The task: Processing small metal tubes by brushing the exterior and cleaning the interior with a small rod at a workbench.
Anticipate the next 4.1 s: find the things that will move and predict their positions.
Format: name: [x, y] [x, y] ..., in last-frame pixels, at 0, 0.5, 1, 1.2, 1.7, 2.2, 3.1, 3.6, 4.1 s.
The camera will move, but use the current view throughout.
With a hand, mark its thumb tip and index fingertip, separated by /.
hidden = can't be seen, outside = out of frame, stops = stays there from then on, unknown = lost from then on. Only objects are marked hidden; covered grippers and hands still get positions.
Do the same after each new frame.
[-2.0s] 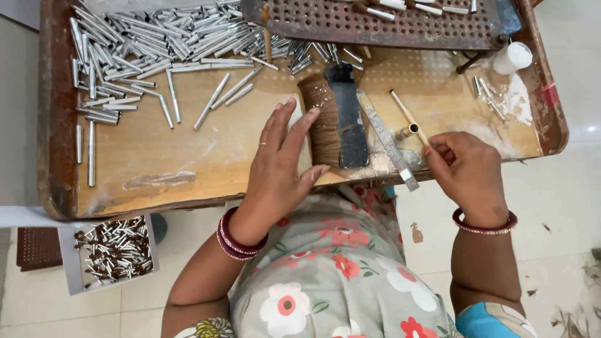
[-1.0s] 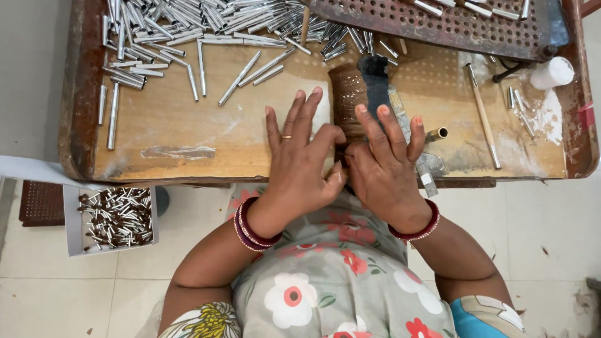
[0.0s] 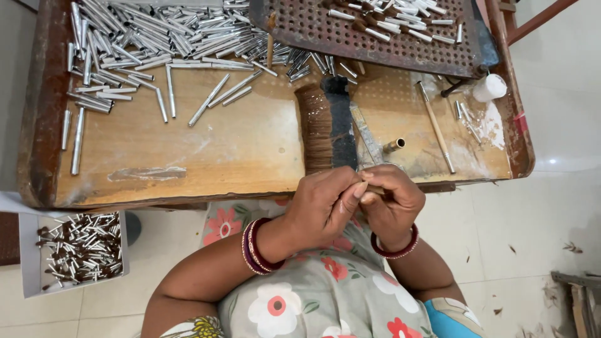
small brass cylinder cup: [393, 146] [394, 133] [394, 133] [394, 133] [397, 140] [408, 138] [411, 132] [406, 134] [398, 135]
small tuft of brown bristles: [374, 189] [400, 138] [400, 141] [399, 129] [404, 136] hidden hidden hidden hidden
left hand: [364, 187]/[356, 190] [393, 151]/[397, 104] [381, 147]/[407, 110] [384, 144]/[403, 97] [307, 135]/[298, 122] [306, 130]/[296, 132] [306, 138]/[296, 131] [308, 141]/[297, 134] [302, 142]/[294, 134]
right hand: [365, 195]/[370, 176] [410, 135]/[409, 132] [402, 140]/[403, 136] [388, 161]/[412, 112] [397, 146]/[418, 123] [399, 143]/[408, 134] [397, 140]/[411, 135] [393, 142]/[408, 136] [408, 129]/[412, 123]

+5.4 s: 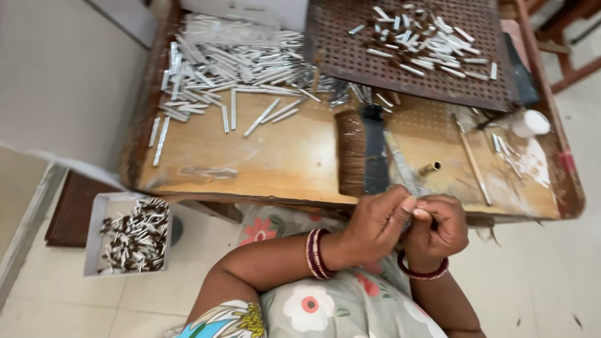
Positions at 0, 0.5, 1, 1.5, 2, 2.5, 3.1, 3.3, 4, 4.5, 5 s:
wooden rod with metal tip: [473, 161] [473, 161] [473, 161] [473, 161] [473, 161] [473, 161] [473, 161] [473, 161] [477, 148] [414, 202] [390, 201]
silver metal ferrule tube: [225, 118] [276, 145] [334, 175] [401, 211] [395, 210] [392, 210] [398, 220] [410, 212] [348, 173] stops
short silver tube: hidden hidden hidden hidden hidden hidden hidden [369, 192] [312, 108] stops
left hand: [411, 201]/[406, 208] [216, 114]/[216, 107] [248, 123]/[248, 111] [381, 209]/[396, 200] [375, 208]/[391, 198] [378, 208]/[383, 200] [384, 220]/[389, 210] [358, 193]/[369, 187] [350, 180]/[350, 173] [349, 171]/[349, 168] [353, 177]/[350, 177]
right hand: [418, 203]/[422, 204] [462, 204]/[459, 205] [440, 197]/[441, 199] [429, 213]/[418, 209] [405, 214]/[412, 206] [411, 220]/[419, 204] [405, 235]/[415, 208] [416, 213]/[421, 206] [457, 159]/[469, 153] [426, 211]/[435, 208] [405, 213]/[413, 209]

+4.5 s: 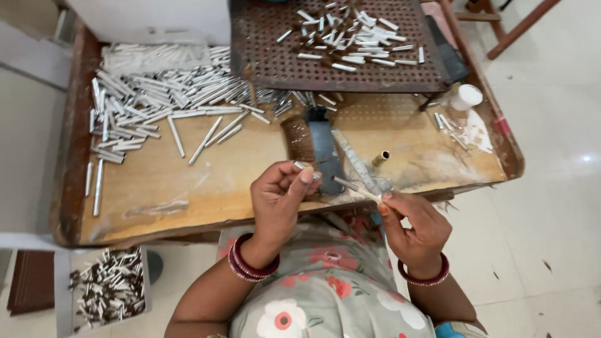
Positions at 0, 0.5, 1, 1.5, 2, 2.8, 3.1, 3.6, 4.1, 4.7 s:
wooden rod with metal tip: [368, 194] [350, 195] [419, 135] stops
silver metal ferrule tube: [307, 170] [308, 175] [338, 197] [346, 215] [353, 217] [392, 209] [389, 217] [389, 216] [397, 216] [362, 226]
small tuft of brown bristles: hidden hidden [331, 192] hidden hidden [386, 204] [382, 208] [382, 207] [387, 206] hidden
left hand: [305, 173]/[306, 170] [309, 178]/[308, 179] [345, 206]/[340, 201] [330, 203]/[337, 204] [337, 210]/[341, 207] [365, 247]/[359, 225] [361, 243]/[351, 229] [364, 243]/[353, 228] [364, 215]/[368, 201] [346, 210]/[351, 215]
right hand: [386, 198]/[394, 193] [367, 204]/[373, 199] [359, 210]/[366, 192] [351, 224]/[358, 212] [354, 226]/[360, 215] [395, 218]/[398, 211] [396, 224]/[393, 216] [398, 224]/[393, 215] [398, 223]/[403, 219] [368, 235]/[376, 230]

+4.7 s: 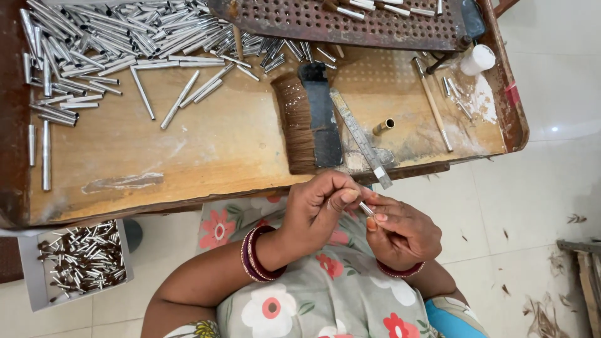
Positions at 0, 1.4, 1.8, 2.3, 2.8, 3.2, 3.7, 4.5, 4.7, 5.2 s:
small tuft of brown bristles: hidden hidden hidden hidden [342, 170] [355, 179] [372, 160] [392, 138] stops
left hand: [351, 191]/[354, 196] [324, 176]/[291, 111] [267, 161]/[229, 130] [297, 177]/[294, 160] [309, 177]/[300, 159] [352, 181]/[342, 187] [370, 178]/[361, 185] [373, 145]/[391, 100] [371, 149]/[393, 105] [331, 141]/[317, 114]
right hand: [371, 217]/[381, 213] [349, 164]/[350, 152] [317, 182]/[319, 176] [307, 167]/[311, 161] [351, 171]/[358, 163] [352, 188]/[361, 169] [371, 188]/[386, 157] [397, 132]/[395, 133] [391, 138]/[392, 137] [380, 155]/[411, 118]

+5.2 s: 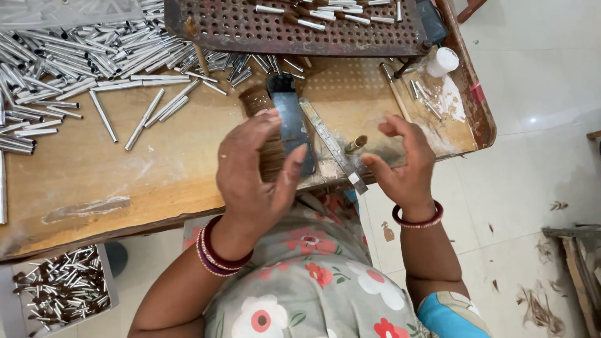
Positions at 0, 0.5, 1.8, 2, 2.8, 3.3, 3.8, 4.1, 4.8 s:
silver metal ferrule tube: [174, 109] [174, 109] [174, 109] [174, 109] [174, 109] [243, 147] [322, 190] [327, 194] [316, 193]
small tuft of brown bristles: [361, 141] [361, 138] [368, 157] [361, 171] hidden hidden [346, 187] stops
left hand: [300, 151]/[280, 127] [229, 154]/[221, 154] [316, 170]/[308, 151] [342, 171]/[341, 165] [311, 174]/[312, 168] [176, 107]/[177, 102] [311, 194]/[315, 180] [304, 199]/[317, 184] [304, 193]/[310, 184]
right hand: [354, 159]/[380, 121] [342, 147]/[358, 138] [385, 151]/[381, 151] [381, 170]/[376, 165] [360, 184]/[364, 176] [381, 174]/[383, 164] [361, 184]/[353, 179] [357, 186]/[349, 182] [338, 221]/[347, 171]

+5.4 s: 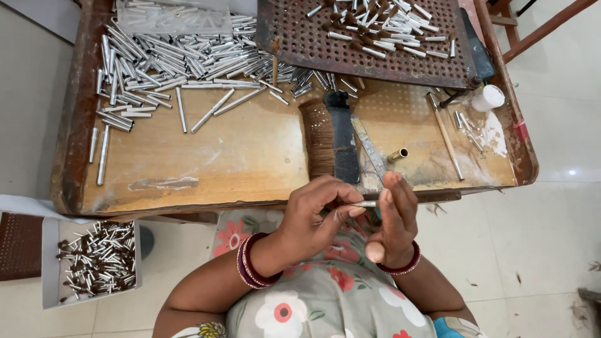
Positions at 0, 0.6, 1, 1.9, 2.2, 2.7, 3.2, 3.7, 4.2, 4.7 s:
wooden rod with metal tip: [446, 136] [446, 136] [446, 136] [355, 188] [403, 151] [439, 129] stops
silver metal ferrule tube: [364, 204] [380, 178] [329, 163] [312, 162] [316, 165] [369, 202] [364, 212] [362, 208] [406, 213] [400, 213]
small tuft of brown bristles: hidden hidden hidden hidden [301, 156] [320, 171] [339, 186] [356, 200] [401, 206] [394, 207]
left hand: [355, 209]/[355, 199] [324, 168]/[327, 157] [335, 176]/[334, 168] [313, 166]/[315, 164] [319, 170]/[319, 170] [362, 203]/[362, 197] [349, 194]/[353, 200] [366, 216]/[368, 217] [372, 250]/[371, 228] [367, 245]/[363, 230]
right hand: [375, 256]/[387, 190] [388, 189]/[391, 180] [423, 146]/[436, 139] [379, 203]/[384, 199] [415, 170]/[417, 165] [367, 210]/[373, 201] [367, 220]/[376, 214] [370, 226]/[378, 224] [414, 225]/[415, 217] [412, 224]/[409, 216]

